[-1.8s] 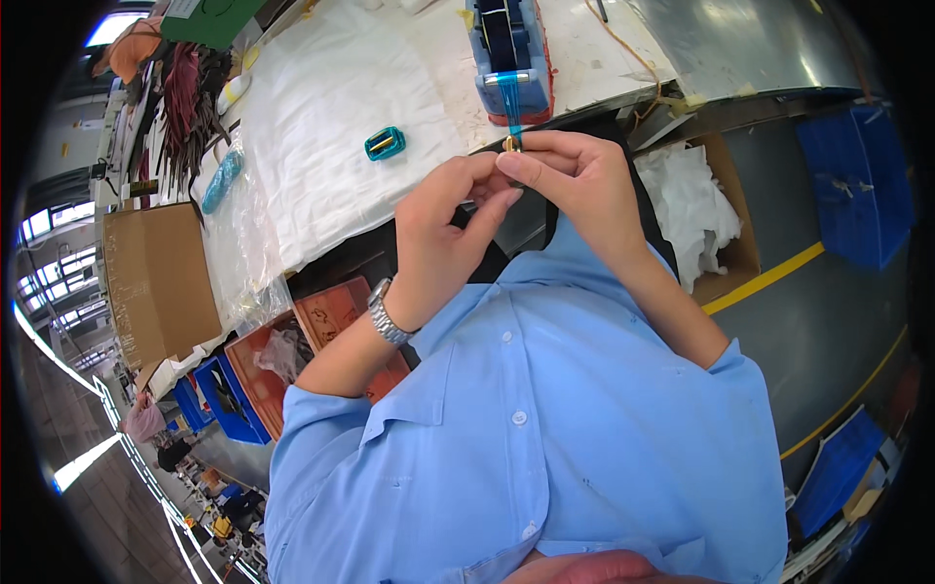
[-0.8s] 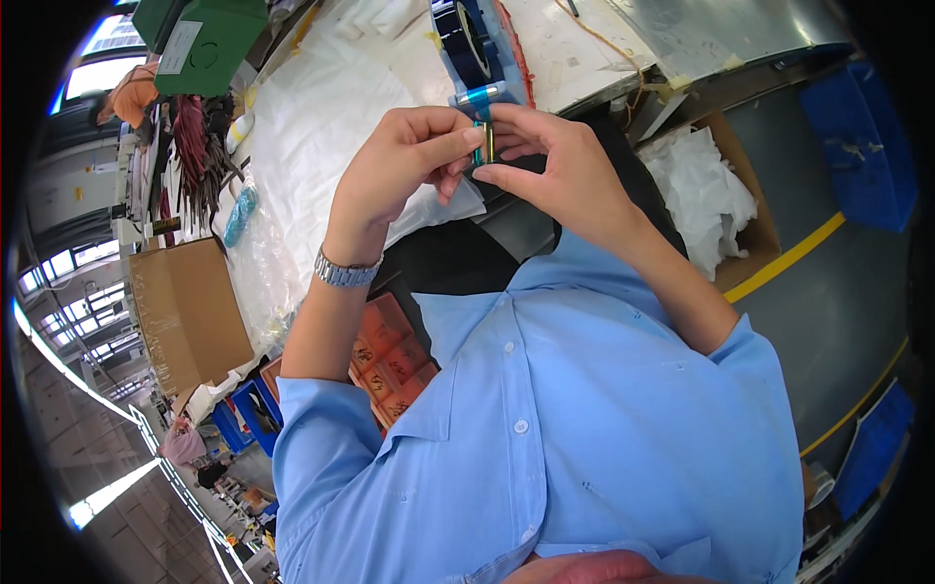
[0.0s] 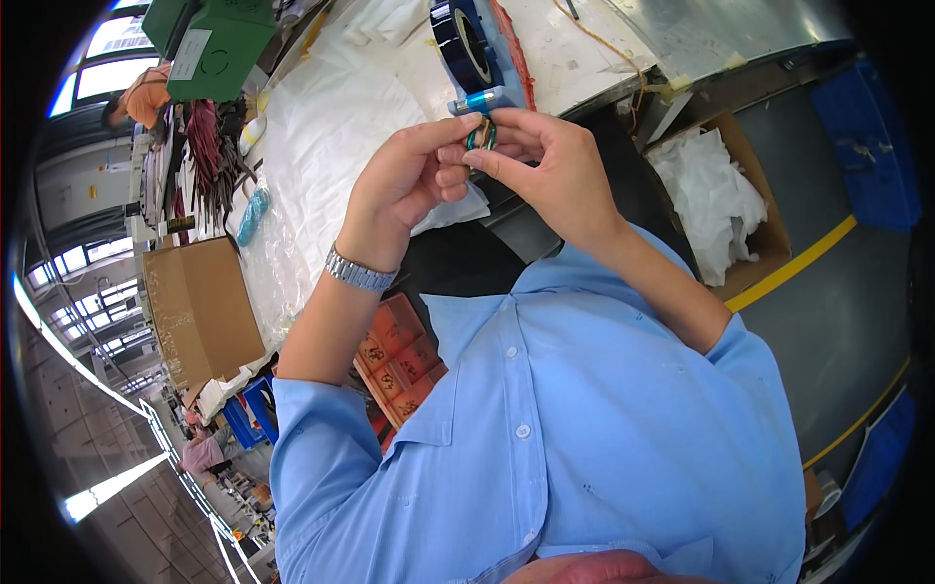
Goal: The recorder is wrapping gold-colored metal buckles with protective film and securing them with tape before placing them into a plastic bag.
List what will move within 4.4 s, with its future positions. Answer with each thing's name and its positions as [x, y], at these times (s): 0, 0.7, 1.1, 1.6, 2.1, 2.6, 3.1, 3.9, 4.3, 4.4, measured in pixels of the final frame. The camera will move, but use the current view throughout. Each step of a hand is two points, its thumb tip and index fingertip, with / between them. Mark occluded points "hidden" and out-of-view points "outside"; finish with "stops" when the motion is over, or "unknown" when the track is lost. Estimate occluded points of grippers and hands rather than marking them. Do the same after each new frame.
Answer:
gold buckle with blue film: [481, 136] [482, 136] [490, 131] [504, 184] [481, 223] [461, 226] [390, 167] [406, 161] hidden hidden
stack of blue-wrapped buckles: [389, 173] [389, 173] [389, 173] [389, 173] [389, 173] [389, 173] [389, 173] [407, 166] [410, 177] [407, 175]
left hand: [466, 114]/[465, 136] [475, 134]/[463, 147] [473, 131]/[473, 126] [488, 186]/[488, 183] [463, 215]/[470, 206] [466, 246]/[447, 213] [391, 176]/[378, 154] [405, 172]/[403, 156] [419, 188]/[403, 163] [414, 187]/[402, 163]
right hand: [474, 156]/[475, 124] [472, 161]/[473, 122] [480, 148]/[480, 131] [500, 207]/[497, 168] [475, 231]/[475, 218] [466, 204]/[467, 210] [444, 193]/[440, 178] [422, 172]/[407, 138] [444, 177]/[407, 145] [444, 168]/[411, 131]

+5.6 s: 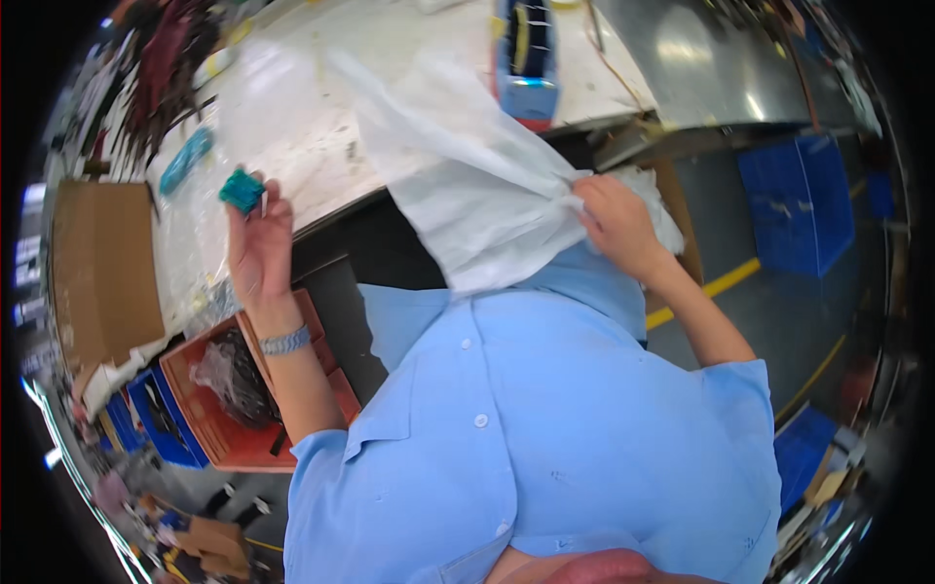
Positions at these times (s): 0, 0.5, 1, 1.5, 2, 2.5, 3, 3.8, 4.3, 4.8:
stack of blue-wrapped buckles: [241, 191] [334, 161] [373, 165] [397, 215] [351, 241] [236, 327] [240, 351] [227, 133] [231, 133] [226, 121]
large white wrapping sheet: [475, 182] [627, 222] [642, 232] [664, 208] stops
left hand: [225, 210]/[242, 167] [317, 168]/[341, 132] [361, 170]/[381, 133] [401, 227]/[389, 181] [357, 257]/[320, 229] [245, 337]/[234, 325] [236, 359]/[236, 345] [221, 147]/[215, 152] [241, 131]/[225, 134] [237, 126]/[224, 134]
right hand: [587, 214]/[581, 197] [617, 263]/[617, 248] [663, 281]/[663, 268] [474, 182]/[438, 192] [338, 191]/[331, 229] [237, 307]/[235, 317] [229, 278]/[229, 270] [189, 280]/[192, 272] [259, 232]/[263, 213] [259, 253]/[278, 250]

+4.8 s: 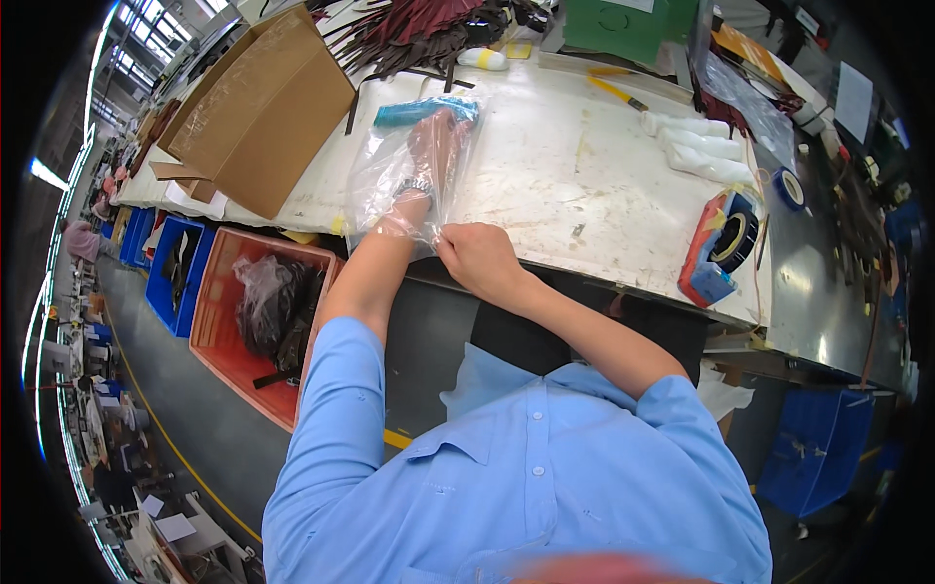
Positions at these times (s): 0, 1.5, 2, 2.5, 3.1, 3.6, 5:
white wrapped roll: [709, 166] [709, 166] [709, 166] [720, 167] [712, 167] [646, 156] [598, 217]
left hand: [470, 124]/[452, 119] [366, 301]/[377, 293] [654, 155]/[662, 150] [691, 164]/[704, 159] [713, 180]/[707, 170] [633, 168]/[615, 162] [569, 190]/[569, 197]
right hand: [438, 239]/[450, 249] [522, 345]/[527, 345] [639, 348]/[663, 321] [636, 322]/[669, 309] [650, 311]/[664, 295] [660, 298]/[669, 281] [616, 210]/[610, 210]

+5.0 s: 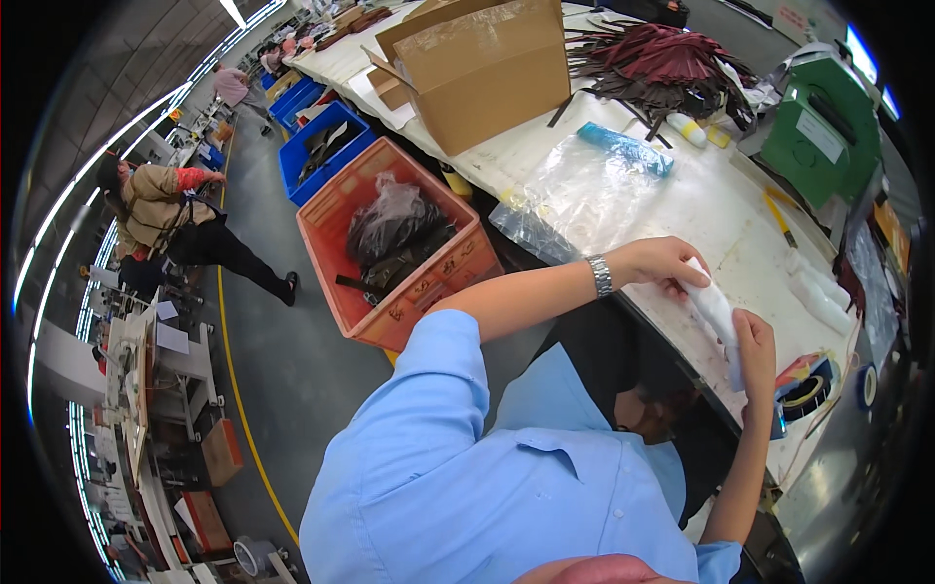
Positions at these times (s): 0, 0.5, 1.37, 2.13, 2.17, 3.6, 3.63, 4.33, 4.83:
white wrapped roll: [716, 314] [696, 308] [691, 308] [709, 309] [709, 307] [701, 283] [702, 283] [706, 273] [706, 276]
left hand: [707, 278]/[703, 284] [690, 277]/[673, 275] [672, 255]/[668, 257] [679, 258]/[675, 265] [678, 259]/[673, 265] [684, 259]/[687, 253] [683, 262]/[686, 255] [695, 272]/[691, 266] [701, 282]/[696, 281]
right hand: [732, 316]/[727, 315] [712, 351]/[723, 320] [728, 321]/[724, 311] [743, 327]/[726, 324] [745, 327]/[725, 323] [714, 291]/[714, 280] [714, 290]/[714, 278] [718, 268]/[720, 267] [718, 285]/[724, 274]

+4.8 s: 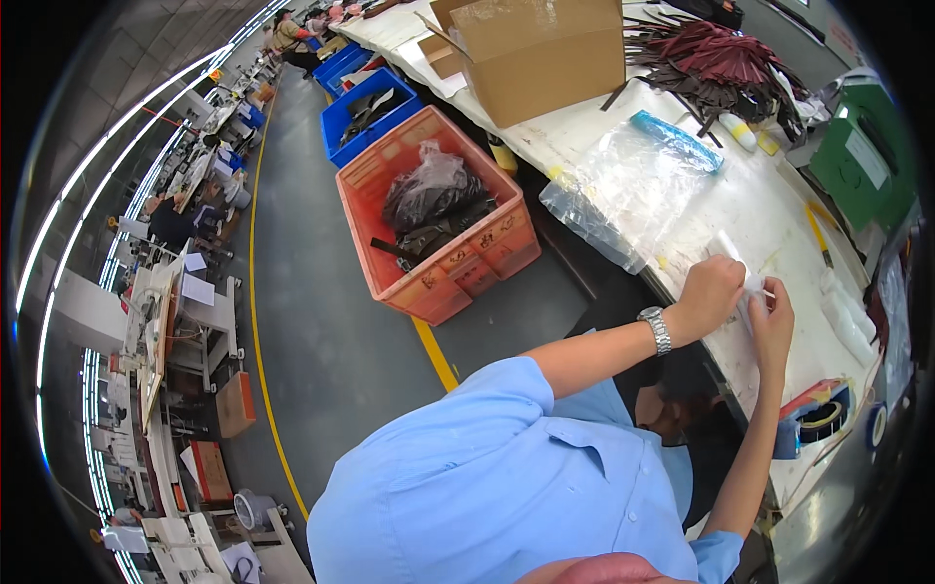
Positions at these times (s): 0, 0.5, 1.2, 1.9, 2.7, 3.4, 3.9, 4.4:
white wrapped roll: [745, 282] [747, 272] [751, 277] [752, 278] [737, 275] [732, 270] [734, 282] [728, 295]
left hand: [740, 288]/[735, 285] [741, 285]/[735, 282] [743, 282]/[739, 277] [750, 272]/[742, 257] [736, 247]/[736, 244] [751, 249]/[750, 241] [724, 270]/[725, 261] [716, 283]/[730, 259]
right hand: [754, 293]/[761, 284] [755, 284]/[759, 282] [757, 287]/[760, 281] [755, 281]/[759, 274] [747, 276]/[745, 272] [738, 283]/[745, 276] [745, 272]/[746, 294] [737, 304]/[753, 297]

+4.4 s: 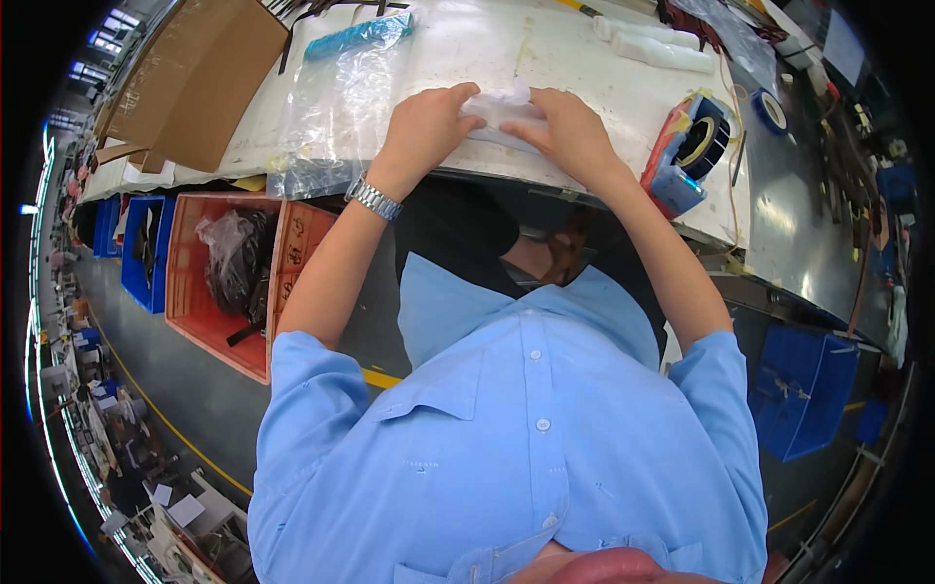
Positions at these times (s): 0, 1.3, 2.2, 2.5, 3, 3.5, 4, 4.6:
white wrapped roll: [500, 117] [524, 109] [524, 109] [524, 109] [524, 109] [521, 113] [511, 142] [523, 133]
left hand: [481, 117]/[477, 87] [494, 44]/[494, 32] [679, 334]/[708, 335] [660, 300]/[675, 300] [478, 89]/[483, 79] [480, 109]/[485, 88] [455, 148]/[466, 129] [481, 77]/[464, 77]
right hand: [516, 117]/[531, 97] [559, 61]/[572, 46] [673, 335]/[670, 329] [652, 367]/[649, 366] [647, 271]/[648, 250] [555, 140]/[558, 107] [570, 173]/[558, 146] [570, 97]/[584, 95]

